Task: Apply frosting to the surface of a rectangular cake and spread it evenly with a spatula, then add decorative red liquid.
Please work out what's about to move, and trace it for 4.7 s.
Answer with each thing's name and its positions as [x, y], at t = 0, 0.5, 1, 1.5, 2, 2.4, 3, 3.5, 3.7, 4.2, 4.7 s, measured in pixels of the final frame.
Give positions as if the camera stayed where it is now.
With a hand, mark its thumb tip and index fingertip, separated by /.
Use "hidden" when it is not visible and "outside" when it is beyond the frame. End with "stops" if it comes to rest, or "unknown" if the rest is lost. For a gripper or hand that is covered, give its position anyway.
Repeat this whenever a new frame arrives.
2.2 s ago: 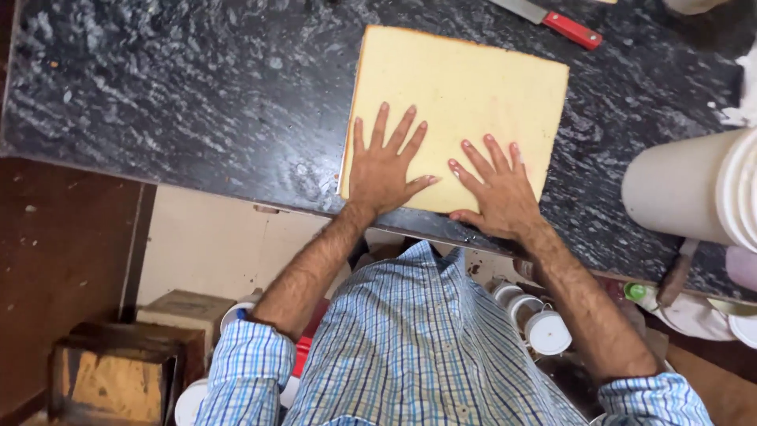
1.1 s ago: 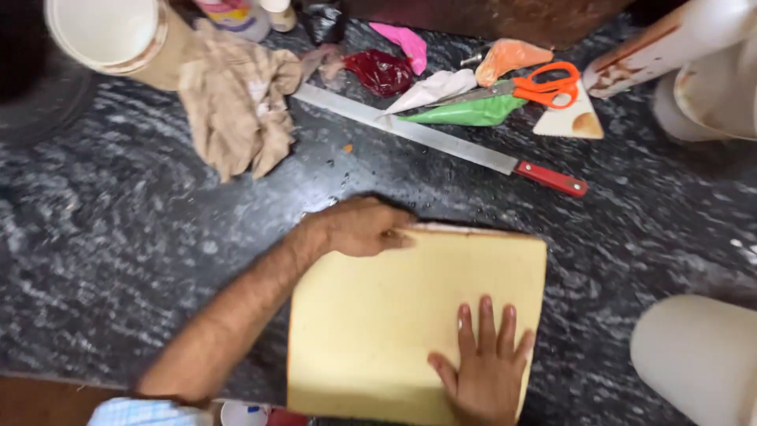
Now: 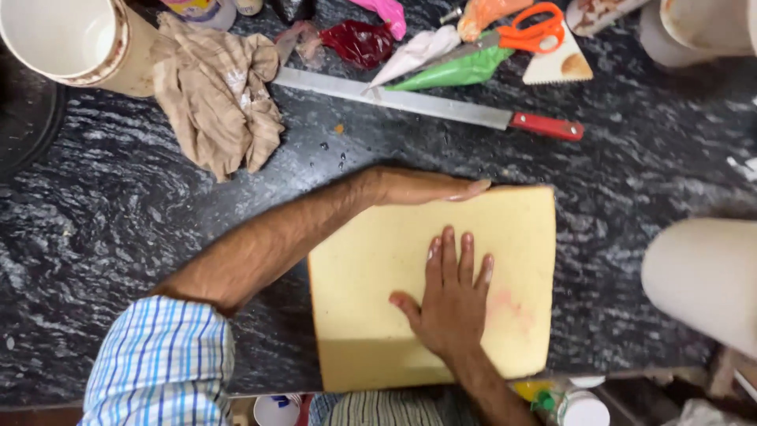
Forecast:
left hand: [480, 183]/[492, 203] [443, 179]/[457, 200] [394, 175]/[414, 187] [335, 225]/[323, 186] [336, 313]/[300, 270] [392, 278]/[340, 245] [543, 278]/[529, 227] [462, 338]/[438, 289] [415, 312]/[373, 276] [259, 367]/[218, 362] [327, 389]/[365, 343]
right hand: [392, 295]/[438, 243] [373, 280]/[426, 232] [346, 272]/[390, 221] [345, 265]/[363, 209] [422, 264]/[455, 205] [525, 291]/[566, 235] [579, 314]/[567, 257] [571, 324]/[537, 274] [557, 324]/[529, 279] [490, 334]/[520, 293] [431, 335]/[464, 286]

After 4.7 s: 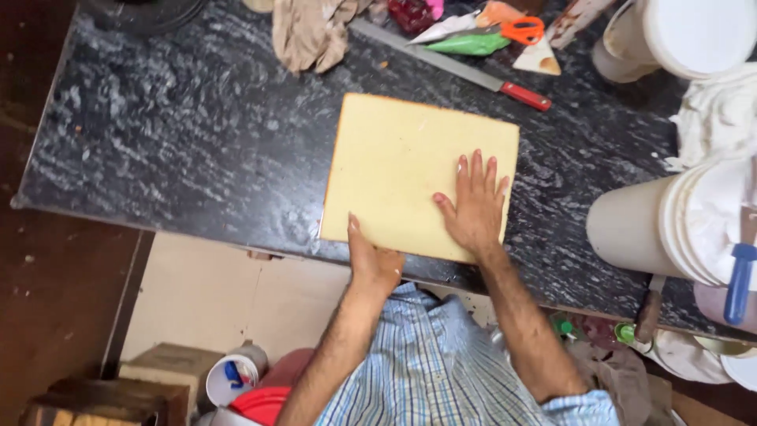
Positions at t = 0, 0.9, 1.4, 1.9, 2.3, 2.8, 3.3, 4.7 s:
translucent plastic syrup bucket: [717, 304] [717, 304] [730, 324] [619, 355] [461, 150] [364, 120] [390, 123] [263, 95]
small clear plastic cup: hidden hidden hidden [629, 352] [418, 151] [328, 101] [376, 128] [539, 169]
left hand: [351, 211]/[382, 197] [583, 238]/[587, 249] [729, 209]/[713, 206] [665, 383]/[663, 327] [403, 207]/[385, 127] [312, 176]/[274, 114] [359, 172]/[322, 114] [453, 154]/[416, 100]
right hand: [435, 196]/[464, 158] outside outside [665, 405]/[688, 378] [520, 163]/[549, 123] [333, 106]/[330, 92] [381, 126]/[371, 108] [568, 173]/[565, 149]

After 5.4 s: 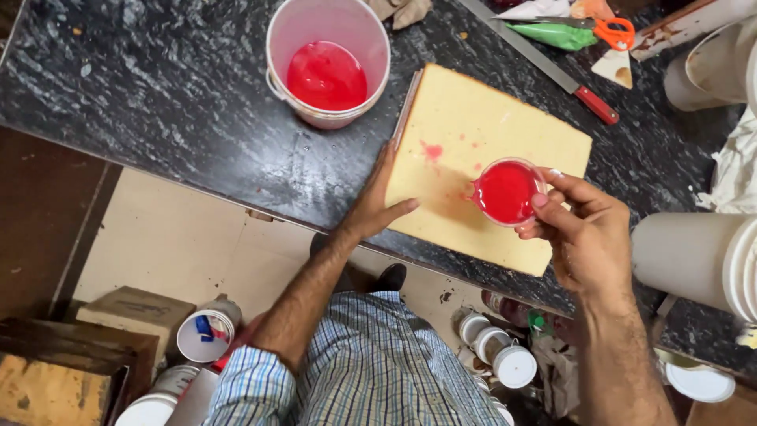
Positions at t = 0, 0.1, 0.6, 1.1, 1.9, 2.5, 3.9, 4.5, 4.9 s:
small clear plastic cup: [509, 192] [506, 183] [520, 96] [548, 34] [696, 131] [577, 61] [566, 106] [617, 182] [531, 131]
left hand: [417, 202]/[389, 142] [425, 195]/[395, 132] [445, 159]/[413, 92] [468, 127]/[433, 62] [561, 249]/[571, 174] [453, 137]/[412, 61] [460, 164]/[422, 83] [500, 268]/[508, 190] [452, 183]/[408, 106]
right hand: [538, 200]/[539, 174] [536, 189]/[536, 164] [548, 104]/[548, 79] [578, 41]/[574, 20] [727, 139]/[727, 124] [607, 67]/[610, 41] [594, 111]/[601, 90] [640, 187]/[651, 170] [554, 134]/[559, 116]

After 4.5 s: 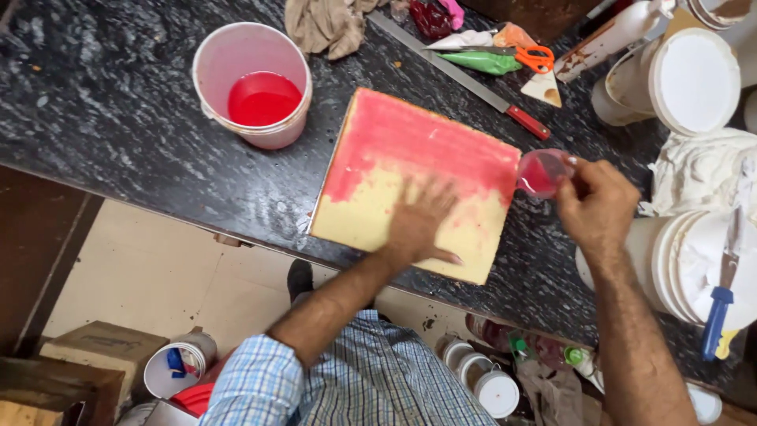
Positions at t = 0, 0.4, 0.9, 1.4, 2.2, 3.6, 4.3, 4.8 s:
translucent plastic syrup bucket: [254, 85] [254, 85] [254, 85] [254, 85] [299, 121] [252, 78] [292, 107] [292, 107]
small clear plastic cup: [544, 173] [455, 130] [542, 171] [548, 190] [308, 112] [458, 137] [510, 156] [586, 196]
left hand: [457, 267]/[457, 193] [403, 189]/[355, 123] [483, 286]/[481, 209] [456, 275]/[428, 202] [309, 164]/[257, 127] [304, 129]/[235, 121] [454, 212]/[395, 147] [527, 302]/[504, 225]
right hand: [564, 175]/[569, 158] [476, 131]/[476, 114] [552, 182]/[553, 171] [555, 210]/[552, 199] [320, 116]/[307, 93] [482, 136]/[474, 116] [534, 160]/[529, 138] [611, 196]/[609, 176]

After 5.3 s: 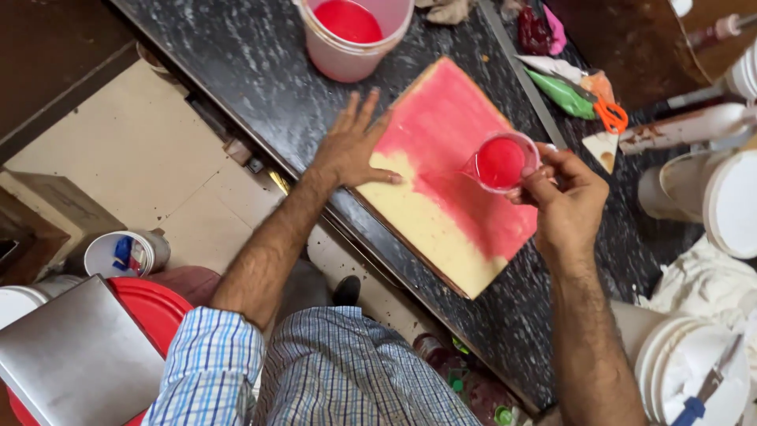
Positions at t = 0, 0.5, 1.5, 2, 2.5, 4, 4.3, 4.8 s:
translucent plastic syrup bucket: [352, 30] [352, 30] [352, 30] [352, 30] [352, 30] [367, 29] [390, 41] [420, 46]
small clear plastic cup: [505, 162] [508, 185] [512, 226] [478, 106] [588, 62] [516, 92] [394, 30] [423, 63]
left hand: [400, 181]/[386, 102] [434, 227]/[415, 136] [423, 224]/[391, 149] [411, 190]/[402, 105] [492, 138]/[469, 60] [374, 55]/[304, 66] [373, 93]/[341, 30] [400, 99]/[369, 18]
right hand: [527, 169]/[532, 150] [532, 191]/[538, 172] [536, 233]/[539, 216] [499, 113]/[506, 93] [612, 71]/[630, 51] [538, 100]/[549, 85] [404, 44]/[402, 14] [421, 57]/[418, 43]

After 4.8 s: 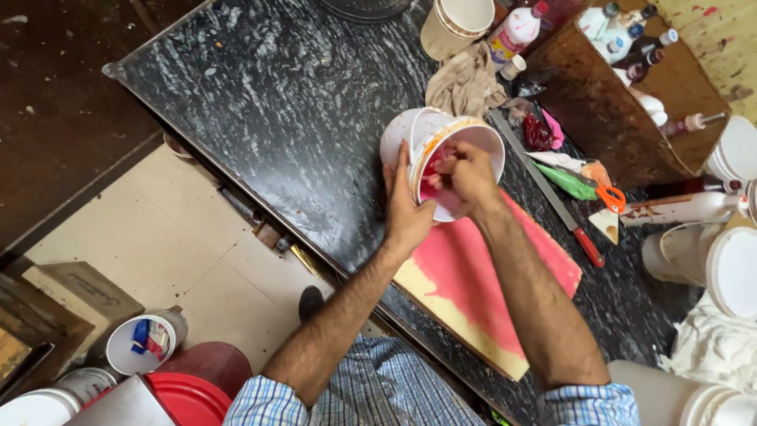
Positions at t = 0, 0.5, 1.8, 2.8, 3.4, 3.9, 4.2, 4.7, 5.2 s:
translucent plastic syrup bucket: [444, 162] [397, 112] [387, 108] stops
small clear plastic cup: [440, 168] [524, 194] [500, 242] [590, 340] [536, 287] [543, 287] [579, 325] [603, 322] [554, 222]
left hand: [426, 203]/[400, 143] [402, 149]/[371, 116] [455, 275]/[396, 220] [560, 365]/[492, 343] [504, 303]/[434, 292] [492, 299]/[417, 272] [541, 348]/[474, 322] [536, 327]/[484, 307] [463, 262]/[444, 201]
right hand: [439, 163]/[435, 152] [546, 209]/[544, 182] [525, 248]/[517, 226] [610, 347]/[606, 323] [557, 293]/[554, 269] [565, 295]/[563, 270] [600, 331]/[601, 309] [622, 330]/[624, 311] [572, 231]/[576, 211]

